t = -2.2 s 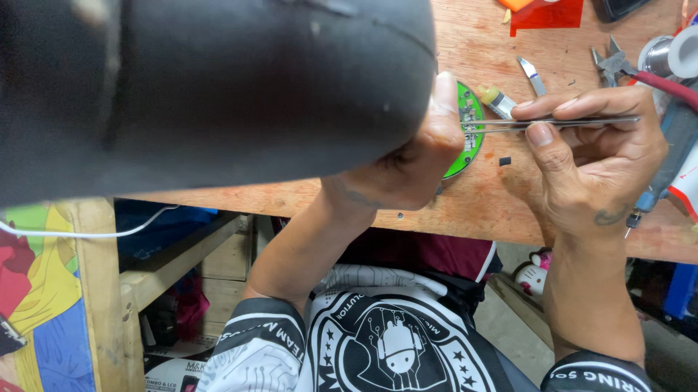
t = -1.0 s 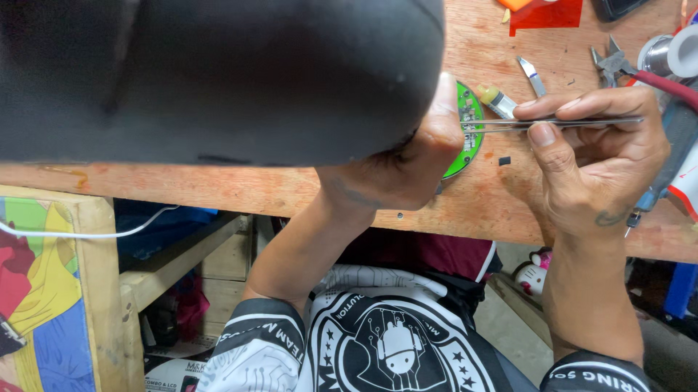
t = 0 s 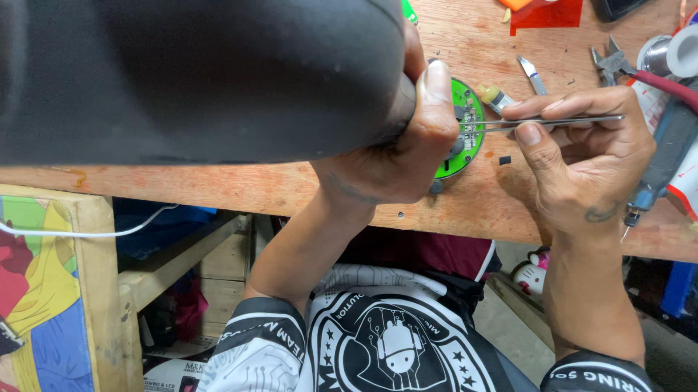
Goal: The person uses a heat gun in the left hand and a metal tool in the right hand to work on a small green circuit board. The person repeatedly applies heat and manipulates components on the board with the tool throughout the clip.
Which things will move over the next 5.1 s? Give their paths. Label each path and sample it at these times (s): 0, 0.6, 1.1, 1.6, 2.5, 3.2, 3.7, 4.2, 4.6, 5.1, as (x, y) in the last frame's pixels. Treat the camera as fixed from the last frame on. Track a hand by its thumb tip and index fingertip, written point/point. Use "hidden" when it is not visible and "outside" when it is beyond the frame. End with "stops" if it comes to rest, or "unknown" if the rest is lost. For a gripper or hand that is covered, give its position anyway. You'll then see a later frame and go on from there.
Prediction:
black heat gun: (213, 78) (213, 78) (213, 82) (213, 83) (194, 106) (193, 92) (192, 91) (191, 85) (189, 89) (197, 83)
metal tweezers: (541, 122) (539, 122) (542, 123) (541, 125) (591, 133) (575, 123) (572, 118) (578, 138) (527, 135) (527, 129)
left hand: (440, 85)/(429, 87) (437, 87)/(427, 92) (429, 85)/(403, 47) (419, 100)/(417, 80) (417, 75)/(399, 83) (403, 78)/(387, 85) (405, 77)/(389, 84) (402, 71)/(382, 80) (402, 67)/(382, 75) (404, 64)/(382, 72)
right hand: (521, 120)/(556, 113) (521, 122)/(555, 115) (522, 121)/(558, 116) (518, 121)/(557, 118) (582, 129)/(626, 129) (570, 127)/(605, 131) (569, 128)/(604, 124) (567, 135)/(611, 136) (514, 130)/(552, 132) (516, 127)/(553, 127)

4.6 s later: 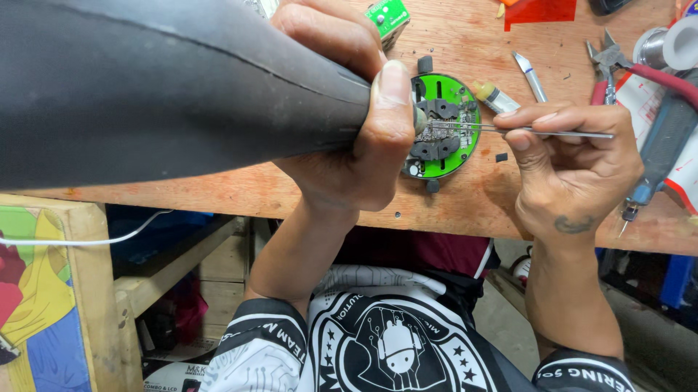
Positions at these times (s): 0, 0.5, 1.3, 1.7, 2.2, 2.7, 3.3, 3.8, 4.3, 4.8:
black heat gun: (180, 93) (187, 86) (187, 83) (188, 88) (189, 91) (191, 91) (192, 84) (193, 85) (193, 84) (207, 78)
metal tweezers: (523, 130) (523, 124) (560, 127) (562, 126) (531, 130) (527, 126) (536, 129) (528, 127) (562, 130) (558, 128)
left hand: (396, 65)/(376, 74) (398, 62)/(376, 71) (399, 61)/(376, 70) (404, 60)/(382, 69) (401, 63)/(381, 65) (402, 64)/(383, 66) (405, 63)/(382, 67) (405, 63)/(382, 67) (412, 66)/(396, 72) (426, 71)/(411, 78)
right hand: (511, 125)/(548, 127) (512, 122)/(549, 121) (551, 128)/(589, 130) (550, 131)/(591, 132) (522, 128)/(558, 128) (519, 122)/(555, 124) (533, 129)/(568, 130) (519, 123)/(555, 125) (555, 128)/(590, 130) (550, 128)/(589, 131)

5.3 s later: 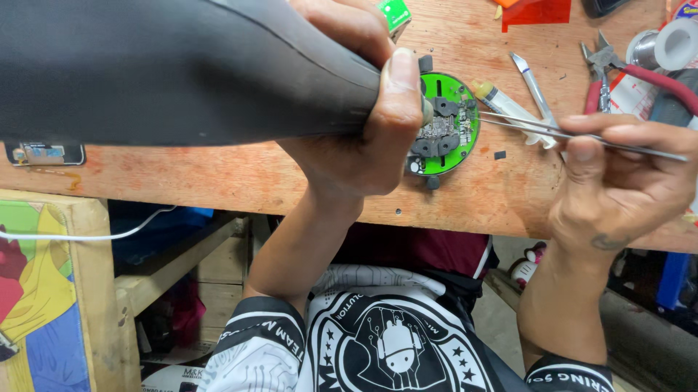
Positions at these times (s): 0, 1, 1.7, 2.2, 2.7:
black heat gun: (194, 74) (174, 74) (182, 71) (189, 71) (178, 73)
metal tweezers: (581, 136) (518, 197) (477, 188) (472, 187) (507, 182)
left hand: (404, 57)/(375, 53) (378, 69)/(356, 75) (388, 70)/(365, 70) (397, 70)/(379, 87) (375, 64)/(353, 68)
right hand: (570, 141)/(612, 140) (504, 201)/(545, 191) (468, 188)/(493, 186) (463, 182)/(485, 182) (494, 180)/(524, 174)

